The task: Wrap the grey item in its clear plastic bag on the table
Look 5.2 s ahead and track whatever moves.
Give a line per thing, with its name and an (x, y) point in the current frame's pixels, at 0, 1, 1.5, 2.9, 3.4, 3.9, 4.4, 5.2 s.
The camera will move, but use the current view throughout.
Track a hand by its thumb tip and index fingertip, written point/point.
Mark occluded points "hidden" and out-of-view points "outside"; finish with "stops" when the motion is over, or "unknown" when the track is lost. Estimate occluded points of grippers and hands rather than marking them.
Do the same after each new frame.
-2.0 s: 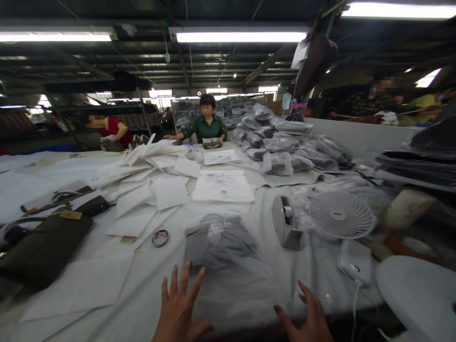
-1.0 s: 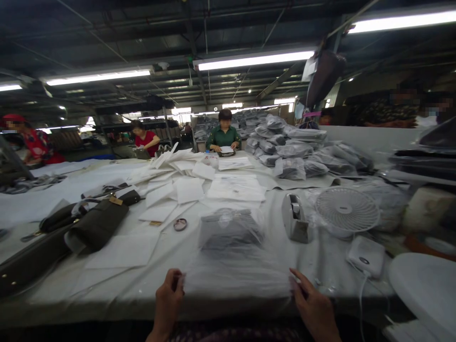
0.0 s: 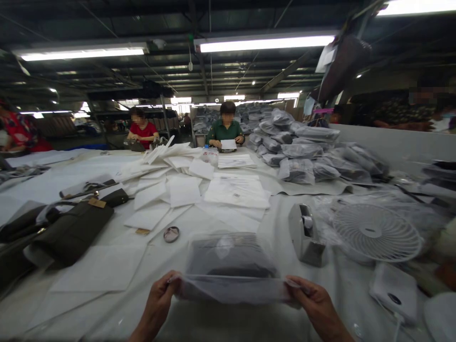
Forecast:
grey item in clear plastic bag: (229, 264) (222, 269) (224, 269) (223, 265) (218, 265) (221, 260) (227, 266) (227, 265)
left hand: (176, 276)/(178, 289) (177, 257)/(175, 272) (190, 266)/(180, 268) (200, 253)/(198, 260) (199, 252)/(196, 259) (207, 274)/(211, 262) (229, 300)/(234, 270) (222, 283)/(234, 270)
right hand: (291, 282)/(286, 273) (266, 259)/(265, 272) (271, 265)/(268, 270) (244, 281)/(230, 274) (235, 257)/(242, 255) (239, 254)/(249, 263) (295, 261)/(295, 267) (317, 238)/(321, 247)

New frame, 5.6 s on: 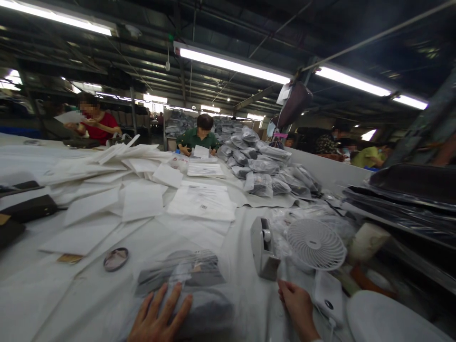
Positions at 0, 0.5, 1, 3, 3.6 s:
grey item in clear plastic bag: (185, 290) (183, 292) (179, 290) (184, 291) (178, 296)
left hand: (184, 331)/(190, 298) (171, 332)/(189, 295) (172, 340)/(191, 296) (129, 334)/(146, 304) outside/(150, 296)
right hand: (279, 276)/(279, 292) (225, 290)/(222, 301) (212, 272)/(213, 255) (252, 270)/(251, 272) (158, 287)/(159, 293)

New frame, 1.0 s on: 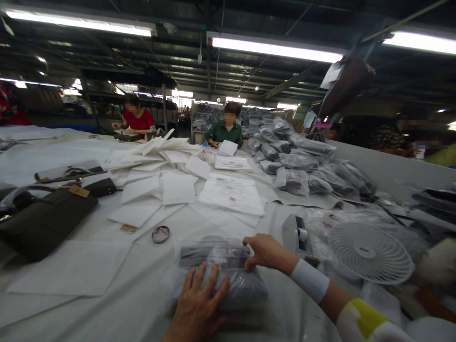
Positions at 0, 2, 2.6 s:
left hand: (213, 313)/(229, 279) (178, 298)/(192, 277) (178, 308)/(193, 271)
right hand: (248, 262)/(248, 247) (293, 268)/(291, 270) (202, 265)/(202, 271)

